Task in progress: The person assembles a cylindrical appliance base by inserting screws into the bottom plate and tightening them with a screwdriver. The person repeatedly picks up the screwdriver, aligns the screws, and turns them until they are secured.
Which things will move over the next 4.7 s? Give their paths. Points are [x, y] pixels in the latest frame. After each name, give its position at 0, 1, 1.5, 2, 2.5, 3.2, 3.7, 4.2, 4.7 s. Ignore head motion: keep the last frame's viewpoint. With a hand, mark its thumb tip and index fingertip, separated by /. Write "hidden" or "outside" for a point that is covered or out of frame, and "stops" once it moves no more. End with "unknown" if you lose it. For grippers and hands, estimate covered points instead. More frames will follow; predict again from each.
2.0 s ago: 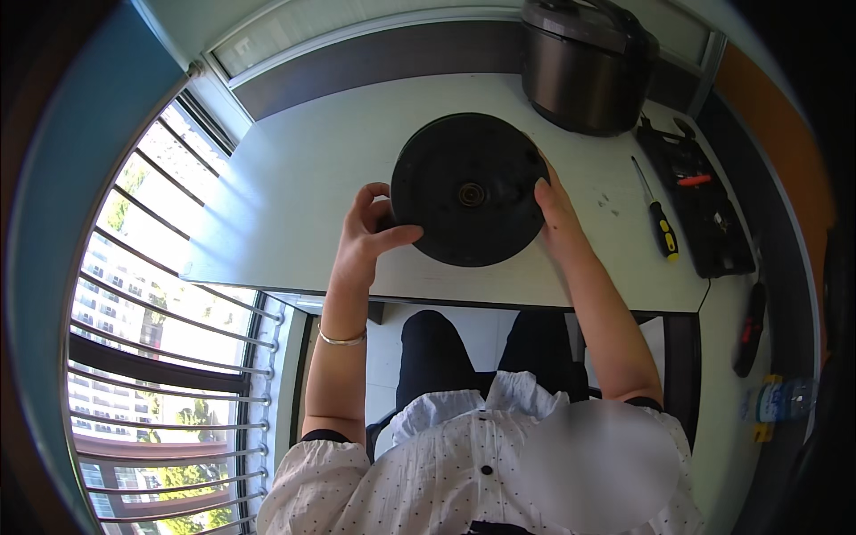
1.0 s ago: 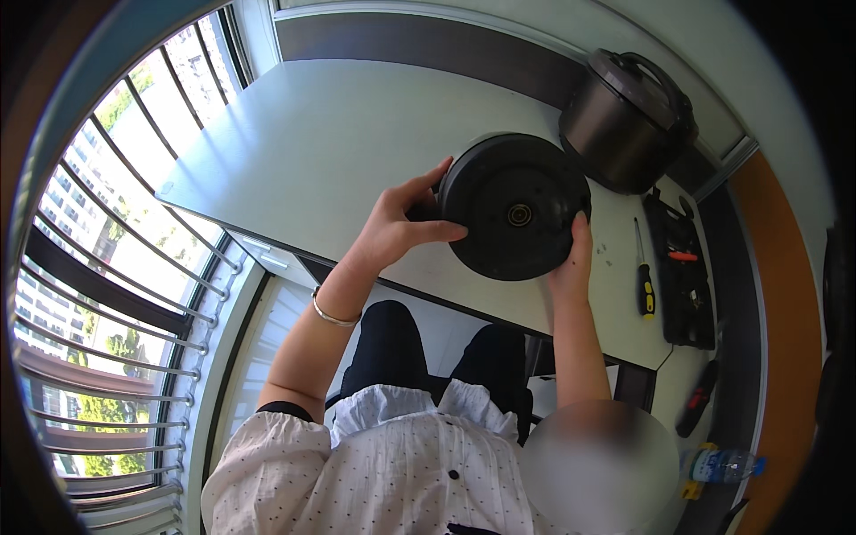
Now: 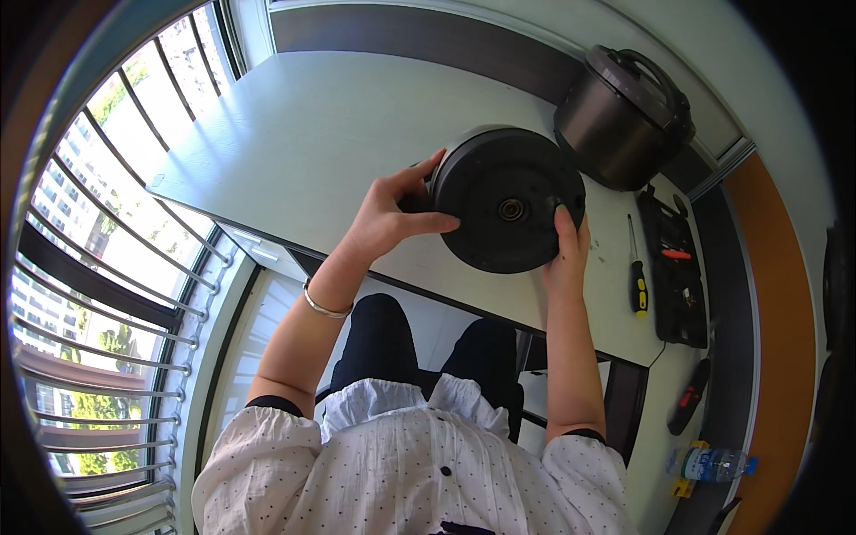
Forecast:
left hand: [450, 224]/[442, 156] [461, 221]/[444, 153] [459, 206]/[442, 149] [454, 207]/[443, 157] [446, 211]/[437, 165] [456, 225]/[436, 159] [457, 233]/[442, 162] [466, 227]/[448, 161] [469, 195]/[446, 148]
right hand: [559, 207]/[555, 182] [559, 208]/[556, 183] [553, 196]/[552, 175] [550, 195]/[549, 172] [556, 195]/[555, 171] [567, 204]/[561, 174] [571, 212]/[566, 180] [579, 204]/[571, 177] [582, 179]/[571, 159]

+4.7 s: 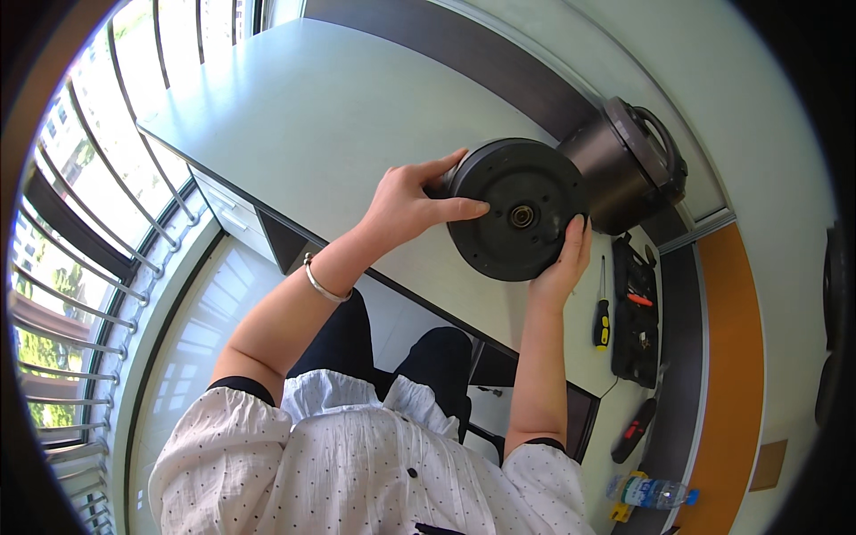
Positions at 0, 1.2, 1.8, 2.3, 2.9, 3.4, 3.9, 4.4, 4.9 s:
steel electric kettle with black base: [516, 209] [511, 216] [503, 216] [493, 208] [519, 194] [508, 190] [519, 202] [526, 205] [507, 198]
left hand: [478, 210]/[462, 158] [468, 222]/[457, 162] [457, 220]/[450, 161] [453, 212]/[447, 168] [485, 191]/[476, 146] [476, 191]/[466, 153] [482, 206]/[473, 149] [484, 227]/[484, 163] [474, 200]/[467, 155]
right hand: [581, 219]/[573, 197] [570, 226]/[568, 203] [552, 220]/[561, 198] [576, 241]/[577, 224] [580, 258]/[582, 253] [573, 273]/[573, 266] [575, 282]/[579, 273] [571, 287]/[573, 282] [570, 285]/[571, 283]

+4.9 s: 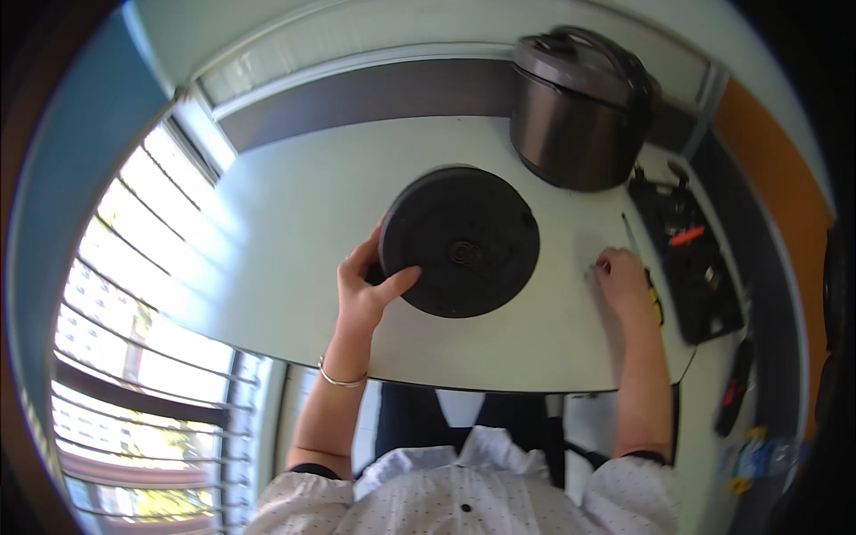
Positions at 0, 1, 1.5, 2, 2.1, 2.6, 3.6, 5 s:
steel electric kettle with black base: [459, 241] [379, 212] [429, 178] [441, 169] [439, 169] [439, 175] [470, 259] [470, 239]
small metal screw: hidden [509, 266] [509, 266] [509, 266] [509, 266] hidden hidden [512, 225]
left hand: [418, 271]/[399, 222] [326, 228]/[332, 200] [375, 179]/[381, 200] [407, 166]/[406, 190] [409, 164]/[407, 186] [417, 173]/[413, 199] [441, 303]/[401, 245] [440, 281]/[402, 227]
right hand: [601, 268]/[602, 264] [592, 266]/[588, 270] [591, 238]/[593, 223] [518, 224]/[522, 165] [505, 220]/[506, 162] [515, 225]/[515, 180] [565, 324]/[563, 308] [511, 237]/[519, 230]

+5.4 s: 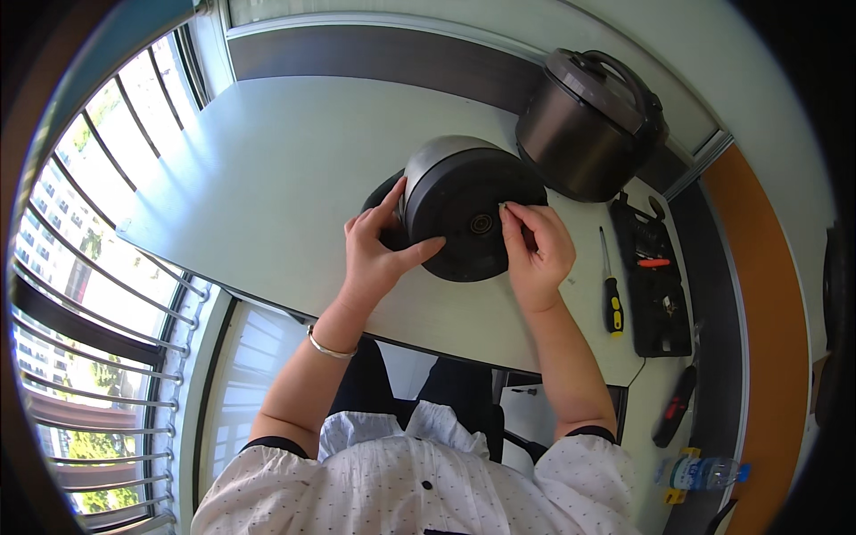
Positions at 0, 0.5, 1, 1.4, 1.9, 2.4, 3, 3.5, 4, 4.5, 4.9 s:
small metal screw: [502, 205] [497, 205] [500, 203] [499, 208] [495, 205] [492, 205] [487, 206] [481, 200] [479, 201] hidden hidden
right hand: [501, 211]/[510, 208] [496, 212]/[504, 208] [498, 214]/[503, 206] [499, 215]/[507, 209] [492, 220]/[498, 206] [496, 217]/[503, 212] [498, 217]/[510, 207] [503, 224]/[510, 217] [491, 229]/[498, 211] [495, 234]/[495, 213] [502, 236]/[501, 218]

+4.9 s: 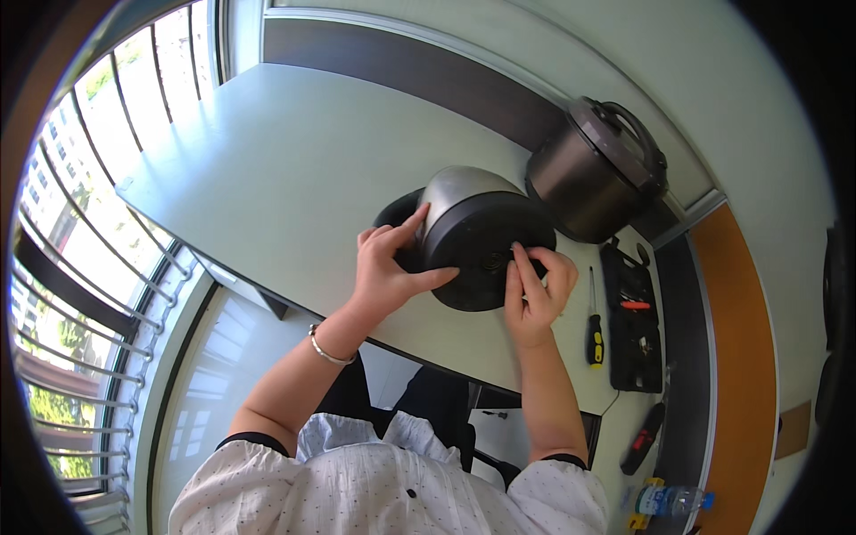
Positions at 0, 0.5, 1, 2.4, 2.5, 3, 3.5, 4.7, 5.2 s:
small metal screw: [553, 302] [553, 302] [553, 302] [553, 302] [553, 302] [560, 290] [568, 277] [525, 224] [519, 223]
left hand: [448, 277]/[426, 207] [447, 272]/[427, 206] [461, 261]/[436, 199] [448, 267]/[430, 208] [447, 266]/[429, 206] [439, 261]/[421, 202] [440, 255]/[420, 201] [459, 256]/[434, 197] [458, 260]/[432, 198]
right hand: [511, 264]/[514, 248] [513, 263]/[519, 252] [405, 413]/[404, 404] [575, 316]/[575, 314] [574, 314]/[573, 311] [547, 300]/[545, 297] [565, 285]/[568, 278] [522, 229]/[532, 227] [514, 232]/[522, 222]

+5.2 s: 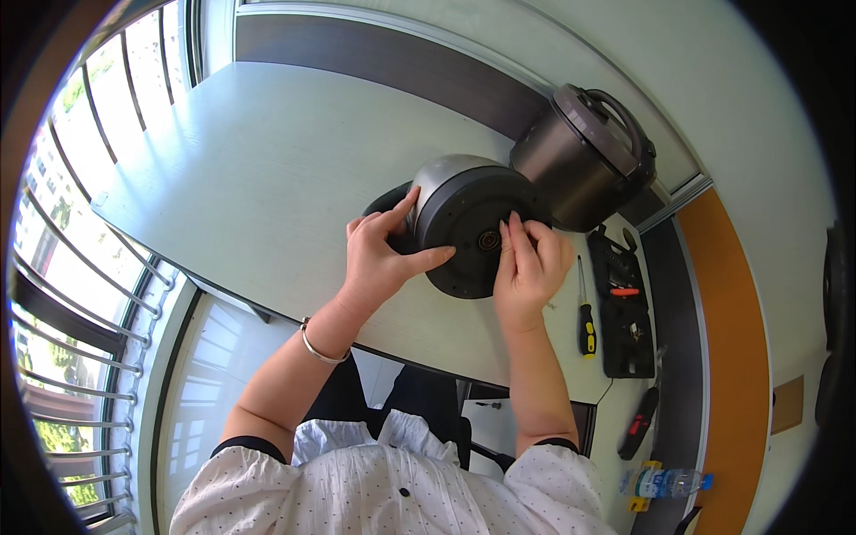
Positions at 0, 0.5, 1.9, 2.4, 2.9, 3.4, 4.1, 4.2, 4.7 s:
steel electric kettle with black base: [477, 226] [478, 226] [476, 227] [477, 214] [481, 193] [480, 193] [477, 202] stops
small metal screw: [507, 218] [511, 219] [503, 221] [502, 199] [498, 169] [505, 176] stops
left hand: [446, 259]/[414, 195] [444, 258]/[414, 196] [430, 254]/[408, 192] [441, 226]/[412, 179] [444, 195]/[418, 164] [442, 192]/[420, 164] [441, 207]/[414, 170] unknown
right hand: [502, 228]/[511, 217] [505, 230]/[513, 218] [500, 226]/[514, 228] [501, 203]/[515, 205] [503, 171]/[513, 170] [509, 185]/[517, 178] [505, 197]/[511, 187] stops

